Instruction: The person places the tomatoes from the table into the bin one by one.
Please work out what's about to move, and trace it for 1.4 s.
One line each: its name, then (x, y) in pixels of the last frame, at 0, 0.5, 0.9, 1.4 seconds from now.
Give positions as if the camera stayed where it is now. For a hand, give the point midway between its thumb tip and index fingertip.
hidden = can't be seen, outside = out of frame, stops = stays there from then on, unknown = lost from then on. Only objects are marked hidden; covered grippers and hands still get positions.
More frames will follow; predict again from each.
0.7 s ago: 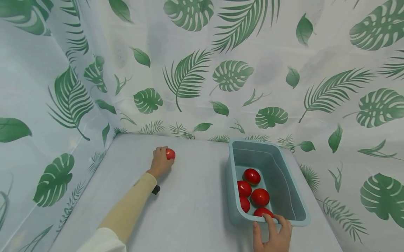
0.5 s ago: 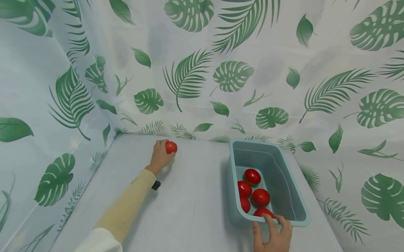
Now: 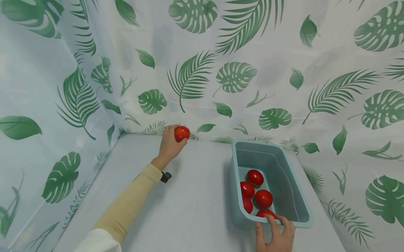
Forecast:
red tomato: (182, 134) (196, 138) (219, 148) (246, 164)
left hand: (189, 132) (203, 137) (227, 146) (255, 163)

